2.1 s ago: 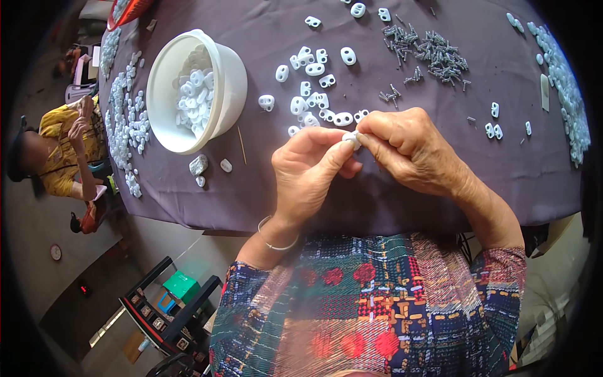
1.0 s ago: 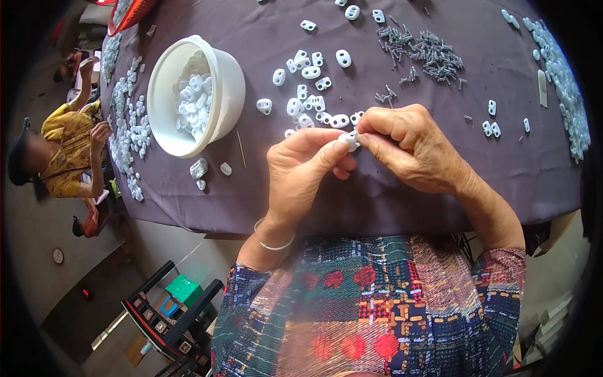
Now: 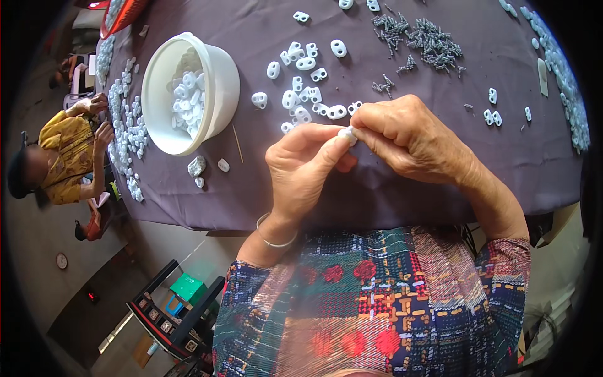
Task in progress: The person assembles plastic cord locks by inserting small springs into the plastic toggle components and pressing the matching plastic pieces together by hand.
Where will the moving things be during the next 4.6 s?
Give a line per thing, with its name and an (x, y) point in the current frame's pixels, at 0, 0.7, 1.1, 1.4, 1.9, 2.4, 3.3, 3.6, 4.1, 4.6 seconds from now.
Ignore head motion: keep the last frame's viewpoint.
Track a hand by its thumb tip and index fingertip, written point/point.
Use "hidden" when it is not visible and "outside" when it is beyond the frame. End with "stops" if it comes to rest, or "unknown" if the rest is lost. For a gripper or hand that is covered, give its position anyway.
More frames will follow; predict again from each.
right hand: (361, 135)/(366, 134) (361, 146)/(358, 115) (362, 145)/(364, 122) (359, 150)/(376, 139) (357, 151)/(372, 142) (360, 151)/(362, 133) (362, 152)/(365, 137) (362, 152)/(363, 136) (363, 151)/(365, 139) (363, 150)/(361, 132)

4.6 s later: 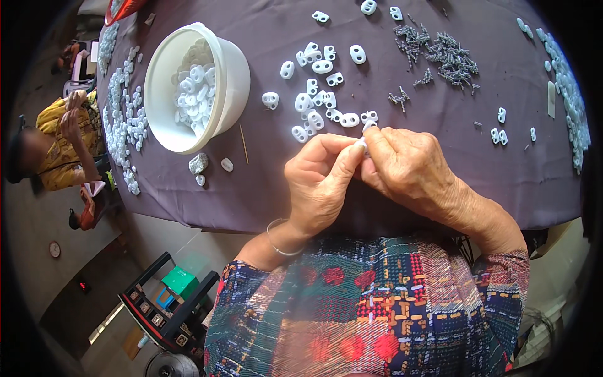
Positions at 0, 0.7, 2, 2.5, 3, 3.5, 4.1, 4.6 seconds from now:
white oval cord lock shell: (362, 145) (367, 146) (372, 160) stops
white cord lock plunger with spring: hidden (369, 136) (363, 129) (369, 118) (368, 116) (368, 119) (363, 134) (363, 133)
white oval cord lock shell: (302, 102) (302, 102) (302, 102) (303, 99) (332, 147) (339, 142) (338, 145) (332, 148)
right hand: (371, 158)/(372, 140) (375, 133)/(379, 132) (367, 130)/(370, 132) (373, 119)/(375, 123) (372, 116)/(374, 121) (372, 120)/(372, 123) (370, 137)/(370, 144) (368, 132)/(369, 138)

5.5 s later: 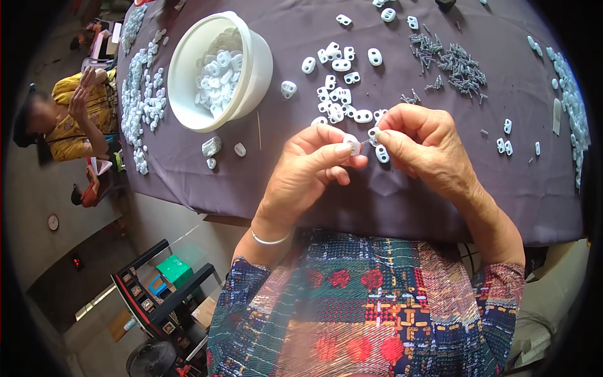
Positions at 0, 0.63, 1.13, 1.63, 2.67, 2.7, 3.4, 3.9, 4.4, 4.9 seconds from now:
white cord lock plunger with spring: (374, 135) (369, 139) (369, 141) (369, 141) (369, 146) (369, 146) (369, 143) (374, 143) (375, 147) (372, 156)
white oval cord lock shell: (351, 145) (355, 148) (360, 148) (359, 146) (362, 150) (362, 150) (364, 147) (370, 146) (371, 150) (370, 157)
left hand: (342, 142)/(344, 142) (348, 149)/(345, 147) (352, 149)/(350, 143) (349, 145)/(350, 135) (354, 150)/(354, 142) (354, 151)/(354, 142) (354, 144)/(354, 139) (355, 144)/(358, 140) (357, 147)/(364, 142) (361, 156)/(367, 152)
right hand: (381, 136)/(381, 143) (376, 140)/(378, 144) (375, 141)/(377, 148) (375, 141)/(378, 148) (374, 143)/(376, 152) (375, 143)/(376, 152) (374, 144)/(376, 149) (376, 159)/(384, 142) (376, 159)/(390, 153) (372, 167)/(390, 162)

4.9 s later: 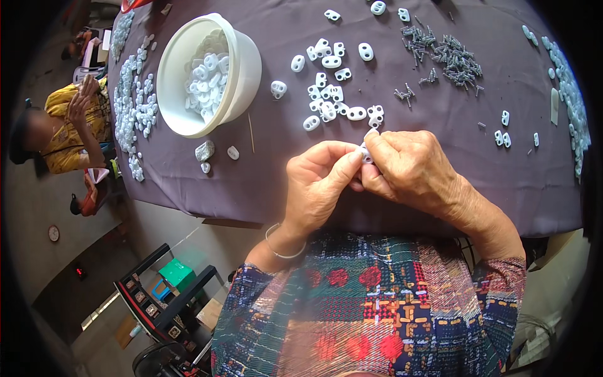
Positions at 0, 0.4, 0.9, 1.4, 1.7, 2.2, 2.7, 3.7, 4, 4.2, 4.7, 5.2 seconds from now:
white cord lock plunger with spring: (367, 153) (366, 157) hidden hidden hidden hidden (328, 150) hidden hidden hidden hidden hidden
white oval cord lock shell: (365, 155) (364, 159) (362, 156) (362, 156) (361, 154) (361, 153) (322, 149) hidden hidden hidden hidden hidden
white two-hole cord lock plunger: hidden hidden hidden hidden hidden hidden hidden (348, 119) (353, 114) (366, 109) (428, 48) (418, 55)
left hand: (356, 154)/(362, 150) (355, 158)/(361, 154) (357, 159)/(361, 155) (356, 157)/(360, 153) (356, 158)/(360, 154) (356, 155)/(360, 151) (304, 150)/(310, 147) (346, 125)/(342, 119) (351, 122)/(348, 112) (358, 112)/(355, 104) (372, 98)/(370, 83) (389, 85)/(385, 78)
right hand: (367, 164)/(385, 159) (367, 166)/(383, 163) (370, 169)/(371, 149) (369, 167)/(371, 152) (370, 167)/(376, 157) (371, 166)/(371, 148) (386, 133)/(376, 113) (403, 88)/(397, 74) (395, 99)/(389, 85) (384, 115)/(377, 101) (433, 53)/(424, 52) (426, 55)/(420, 56)

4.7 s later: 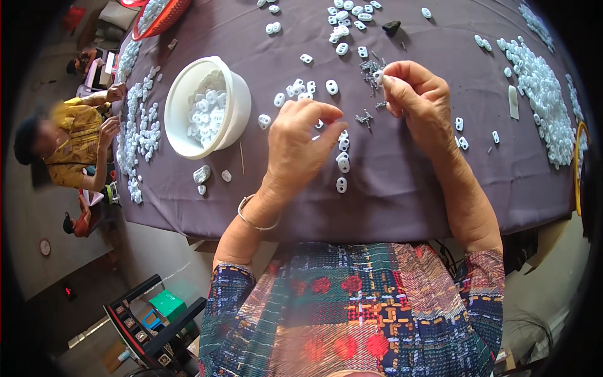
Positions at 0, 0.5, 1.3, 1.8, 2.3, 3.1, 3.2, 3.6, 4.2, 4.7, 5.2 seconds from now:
white two-hole cord lock plunger: (380, 77) (373, 85) (355, 112) (371, 93) (366, 96) (362, 101) (355, 109) (346, 127) (344, 130) (342, 134) (345, 129)
small metal spring: hidden hidden hidden hidden (352, 121) (335, 116) (334, 121) (339, 131) (338, 133) (338, 137) (337, 132)
left hand: (339, 125)/(336, 113) (353, 113)/(349, 108) (342, 127)/(332, 111) (323, 125)/(319, 118) (345, 123)/(343, 118) (329, 120)/(323, 114) (328, 124)/(323, 116) (338, 137)/(327, 119) (337, 140)/(328, 124) (334, 145)/(324, 126) (329, 136)/(325, 124)
right hand: (383, 81)/(377, 81) (379, 83)/(374, 85) (361, 110)/(359, 110) (376, 93)/(372, 93) (372, 96)/(370, 95) (366, 101)/(364, 102) (362, 109)/(360, 110) (351, 126)/(350, 126) (350, 133)/(350, 131) (349, 136)/(350, 135) (349, 128)/(348, 133)

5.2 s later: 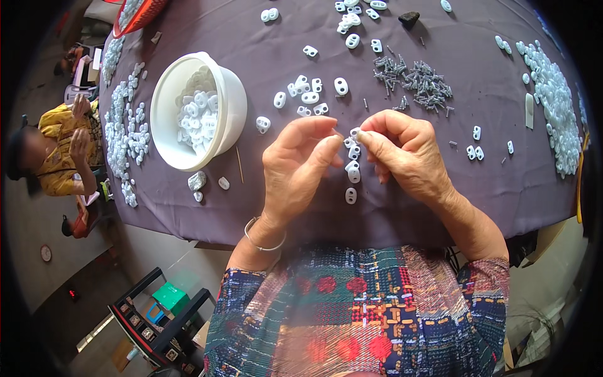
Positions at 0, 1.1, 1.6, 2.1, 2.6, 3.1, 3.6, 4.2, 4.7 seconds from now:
white two-hole cord lock plunger: (356, 134) (353, 137) (352, 137) (355, 122) (354, 120) (357, 117) (360, 123) (351, 144) hidden
small metal spring: (347, 138) (347, 140) (347, 140) (345, 128) (344, 125) (348, 123) (351, 127) (342, 151) hidden
white oval cord lock shell: (353, 174) (353, 174) (353, 174) (353, 174) (345, 174) (337, 173) (346, 181) (320, 161) (325, 170)
left hand: (338, 142)/(333, 126) (345, 147)/(341, 140) (346, 144)/(342, 144) (337, 147)/(327, 140) (338, 174)/(343, 169) (332, 178)/(327, 170) (342, 181)/(340, 180) (314, 161)/(325, 148) (317, 167)/(330, 157)
right hand: (361, 134)/(359, 138) (359, 140)/(357, 139) (358, 139)/(356, 138) (359, 126)/(358, 130) (357, 125)/(356, 128) (361, 122)/(359, 123) (365, 126)/(362, 127) (357, 148)/(356, 147) unknown

